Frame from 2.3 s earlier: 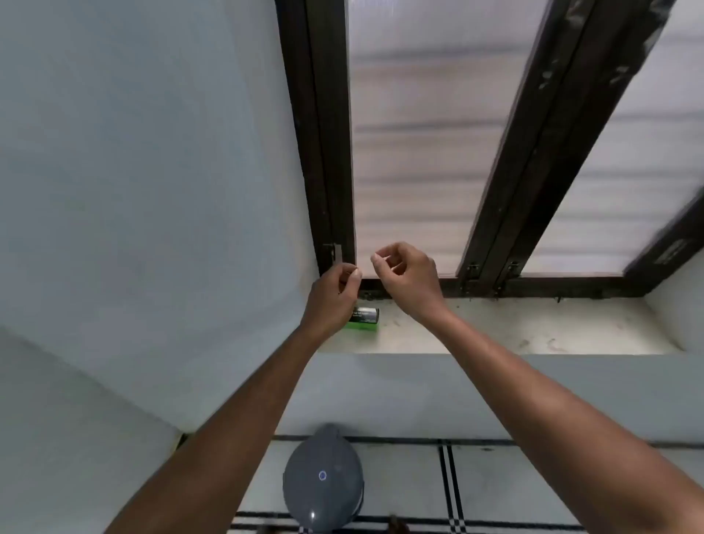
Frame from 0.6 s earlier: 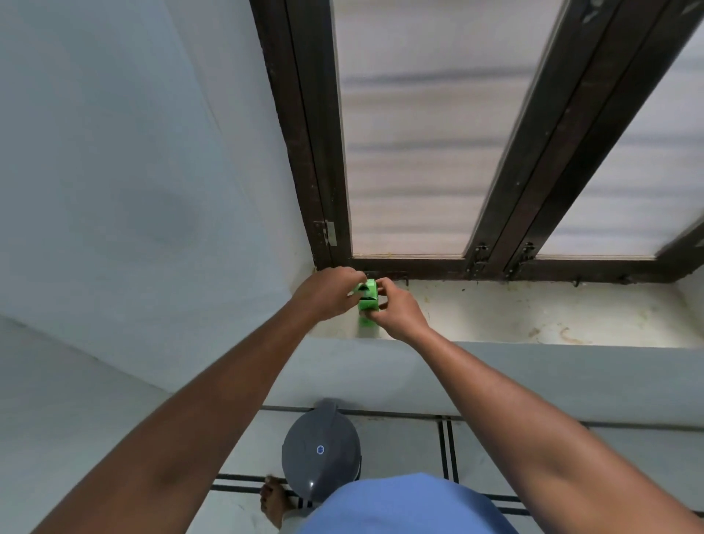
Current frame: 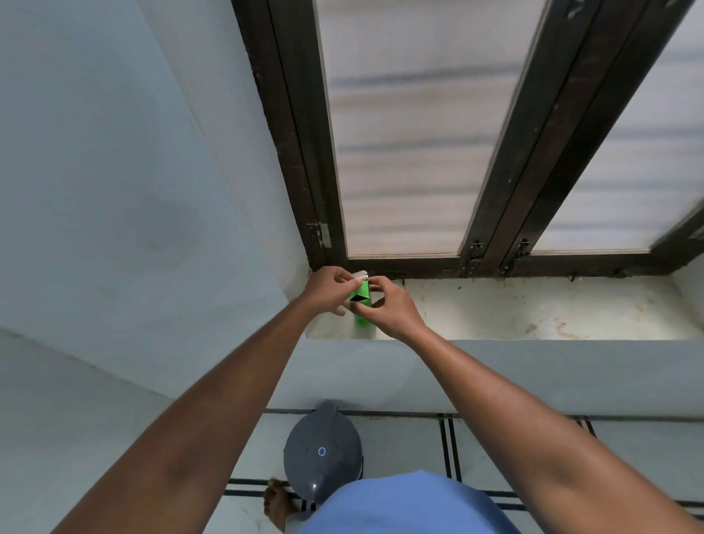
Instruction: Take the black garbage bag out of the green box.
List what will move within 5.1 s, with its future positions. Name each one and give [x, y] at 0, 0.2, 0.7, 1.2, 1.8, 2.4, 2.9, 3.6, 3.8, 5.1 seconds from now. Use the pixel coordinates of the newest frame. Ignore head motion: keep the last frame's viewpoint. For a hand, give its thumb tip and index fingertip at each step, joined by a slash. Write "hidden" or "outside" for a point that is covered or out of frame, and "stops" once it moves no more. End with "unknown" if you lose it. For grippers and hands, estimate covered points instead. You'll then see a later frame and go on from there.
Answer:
roll of black garbage bags: hidden hidden hidden [363, 287] [359, 291] [360, 282] [349, 266] [341, 244] [348, 255] [350, 269]
left hand: [357, 281]/[353, 280] [354, 276]/[350, 285] [347, 295]/[351, 286] [354, 295]/[351, 294] [365, 293]/[359, 282] [365, 298]/[350, 289] [356, 271]/[352, 254] [346, 245]/[337, 240] [353, 256]/[343, 251] [364, 268]/[367, 273]
right hand: [347, 302]/[365, 279] [354, 293]/[371, 274] [353, 295]/[367, 274] [366, 286]/[368, 278] [352, 306]/[363, 284] [351, 308]/[360, 285] [350, 309]/[357, 283] [372, 297]/[383, 272] [365, 304]/[382, 265] [402, 275]/[387, 285]

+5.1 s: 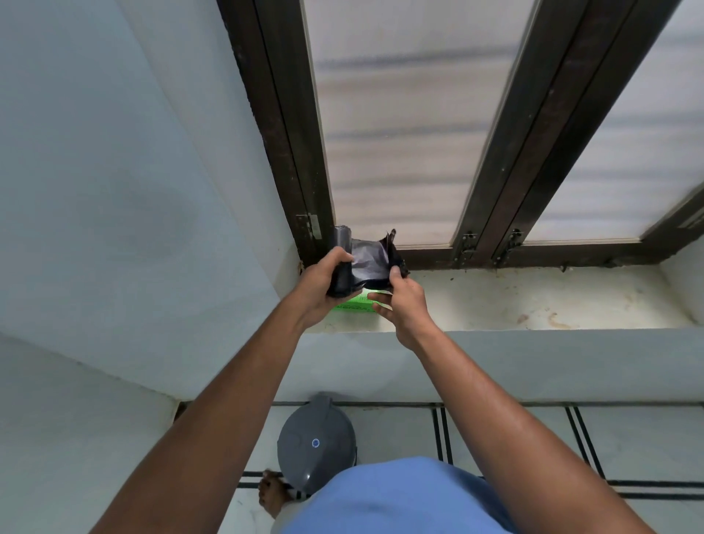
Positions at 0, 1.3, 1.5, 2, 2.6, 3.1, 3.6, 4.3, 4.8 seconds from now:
roll of black garbage bags: [341, 261] [310, 298] [308, 301] [319, 277] [327, 277] [312, 284] [311, 288] [301, 282] [300, 285]
single black garbage bag: [377, 261] [358, 292] [365, 301] [380, 279] [402, 276] [389, 293] [396, 296] [388, 288] [385, 293]
left hand: [355, 260]/[358, 265] [324, 273]/[324, 270] [322, 277]/[324, 274] [336, 246]/[337, 250] [334, 246]/[335, 253] [335, 254]/[333, 263] [331, 264]/[327, 259] [314, 259]/[318, 259] [321, 259]/[316, 257]
right hand: [394, 267]/[378, 277] [348, 264]/[362, 270] [362, 275]/[370, 265] [359, 250]/[368, 256] [390, 252]/[398, 252] [348, 262]/[359, 266] [339, 267]/[348, 256] [357, 258]/[369, 262] [342, 262]/[358, 268]

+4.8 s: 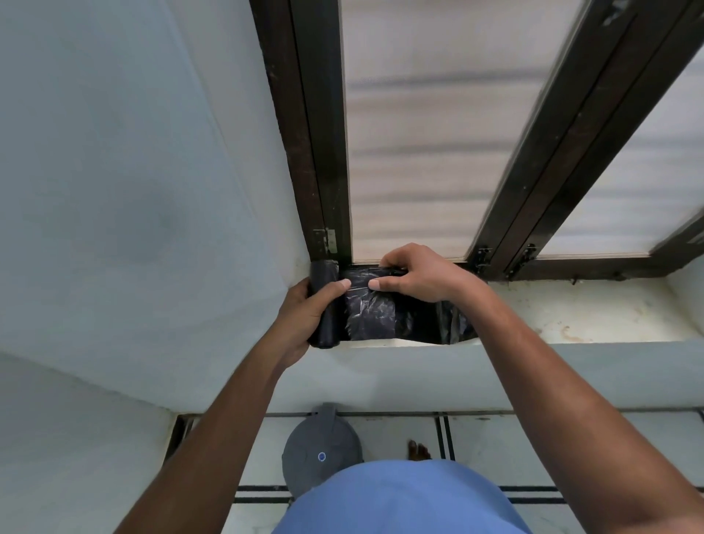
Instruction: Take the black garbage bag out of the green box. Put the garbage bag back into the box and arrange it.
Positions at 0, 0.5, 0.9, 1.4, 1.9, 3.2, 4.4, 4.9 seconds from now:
roll of black garbage bags: [324, 304] [329, 305] [333, 293] [337, 285] [343, 293] [372, 304] [354, 319] [357, 341]
single black garbage bag: [416, 314] [423, 318] [426, 324] [437, 313] [453, 311] stops
left hand: [347, 278]/[339, 275] [355, 272]/[339, 272] [356, 262]/[342, 271] [358, 255]/[346, 265] [361, 259]/[347, 267] [376, 272]/[379, 289] [331, 333]/[317, 332] [369, 320]/[365, 344]
right hand: [368, 281]/[383, 286] [362, 273]/[380, 293] [368, 269]/[382, 293] [391, 258]/[403, 281] [374, 295]/[383, 300] [375, 333]/[386, 299] [368, 302]/[366, 305] [372, 301]/[366, 307]

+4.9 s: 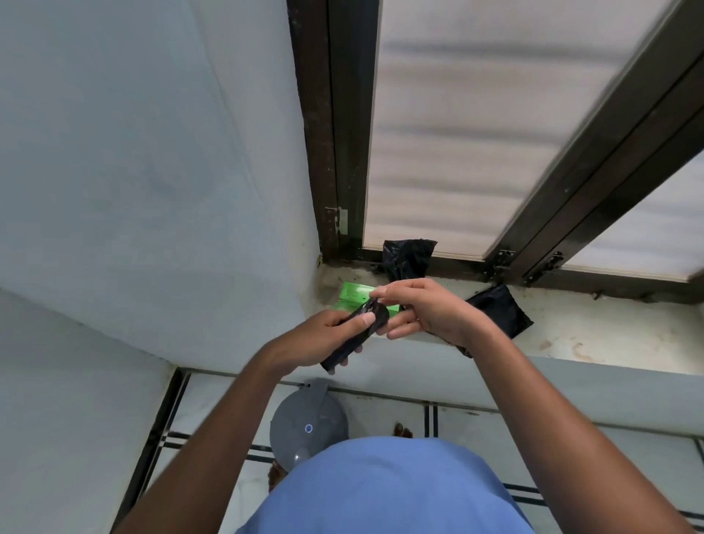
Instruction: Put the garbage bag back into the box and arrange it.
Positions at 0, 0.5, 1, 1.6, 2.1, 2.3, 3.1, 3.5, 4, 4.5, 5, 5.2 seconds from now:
green and black cardboard box: [361, 296] [346, 281] [351, 280] [363, 282] [359, 284] [357, 284] [359, 282] [368, 276] [359, 286] [362, 287] [377, 285] [372, 284]
roll of black garbage bags: [355, 334] [303, 357] [313, 344] [358, 273] [357, 273] [356, 273] [354, 272] [368, 268] hidden hidden hidden hidden
left hand: [371, 314]/[364, 337] [317, 334]/[306, 366] [328, 318]/[322, 349] [350, 279]/[345, 253] [357, 265]/[364, 259] [359, 262]/[370, 258] [346, 274]/[355, 265] [341, 288]/[341, 291] [344, 277]/[347, 277] [343, 292]/[359, 277] [365, 301]/[366, 275] [370, 298]/[365, 274]
right hand: [377, 294]/[371, 298] [346, 292]/[339, 259] [338, 289]/[348, 266] [345, 292]/[355, 260] [343, 286]/[354, 265] [342, 283]/[357, 264] [344, 286]/[359, 262] [353, 282]/[379, 266] [368, 278]/[371, 279] [376, 273]/[370, 269] [369, 280]/[383, 271] [376, 265]/[381, 269]

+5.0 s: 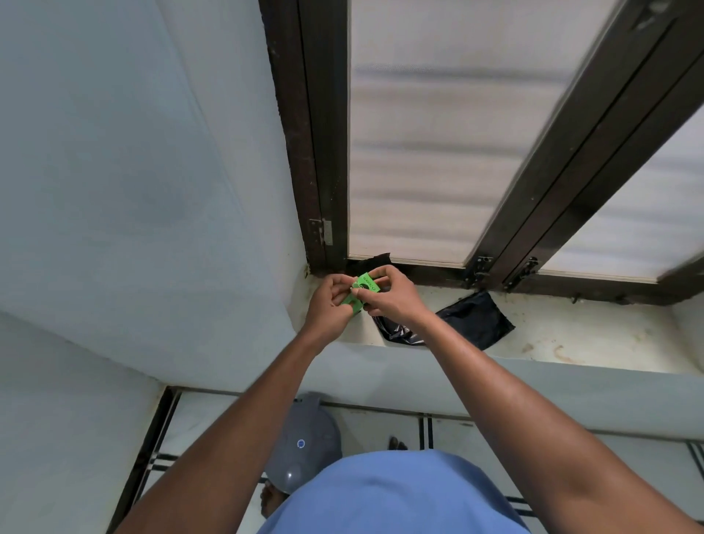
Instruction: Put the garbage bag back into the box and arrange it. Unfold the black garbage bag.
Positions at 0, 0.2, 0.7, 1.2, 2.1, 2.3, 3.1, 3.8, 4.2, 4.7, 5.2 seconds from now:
green and black cardboard box: [361, 292] [355, 291] [358, 291] [355, 295] [349, 301] [328, 310] stops
single black garbage bag: [442, 324] [442, 324] [442, 324] [442, 324] [442, 324] [442, 324] [404, 358] [377, 382] outside outside outside
left hand: [350, 308]/[350, 284] [354, 306]/[350, 283] [361, 308]/[348, 289] [359, 308]/[347, 297] [327, 311]/[336, 318] [329, 343]/[336, 353] [386, 325]/[410, 368] [326, 360]/[329, 377] [256, 468]/[258, 474] [240, 464]/[247, 464] [256, 463]/[285, 452]
right hand: [353, 288]/[367, 279] [360, 273]/[365, 278] [357, 290]/[367, 279] [351, 301]/[365, 283] [359, 323]/[363, 298] [345, 324]/[342, 297] [404, 335]/[393, 334] [345, 389]/[342, 385] [274, 471]/[298, 492] [285, 470]/[290, 461] outside/[318, 431]

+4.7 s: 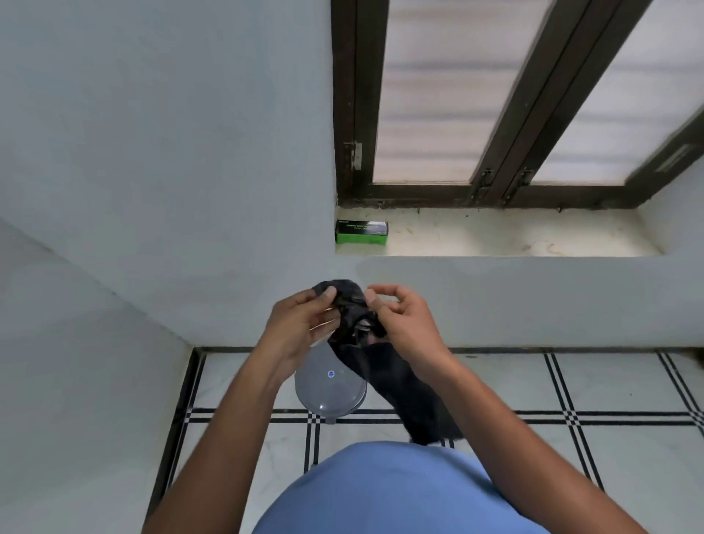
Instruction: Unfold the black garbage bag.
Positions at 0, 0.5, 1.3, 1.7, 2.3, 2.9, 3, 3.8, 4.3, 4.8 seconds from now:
single black garbage bag: [377, 358] [384, 322] [384, 320] [381, 319] [382, 334] [383, 329] [381, 333] [381, 341] [377, 352] [377, 375]
left hand: [335, 293]/[338, 297] [347, 291]/[362, 291] [321, 299]/[341, 300] [287, 310]/[301, 310] [272, 288]/[297, 305] [298, 291]/[318, 300] [325, 309]/[333, 316] [303, 326]/[308, 325] [336, 324]/[339, 326] [330, 346]/[346, 345]
right hand: [369, 294]/[368, 295] [372, 318]/[388, 269] [435, 278]/[413, 295] [418, 321]/[416, 322] [414, 327]/[427, 343] [413, 322]/[418, 327] [418, 296]/[411, 311] [424, 287]/[397, 302] [383, 325]/[388, 323] [413, 316]/[399, 325]

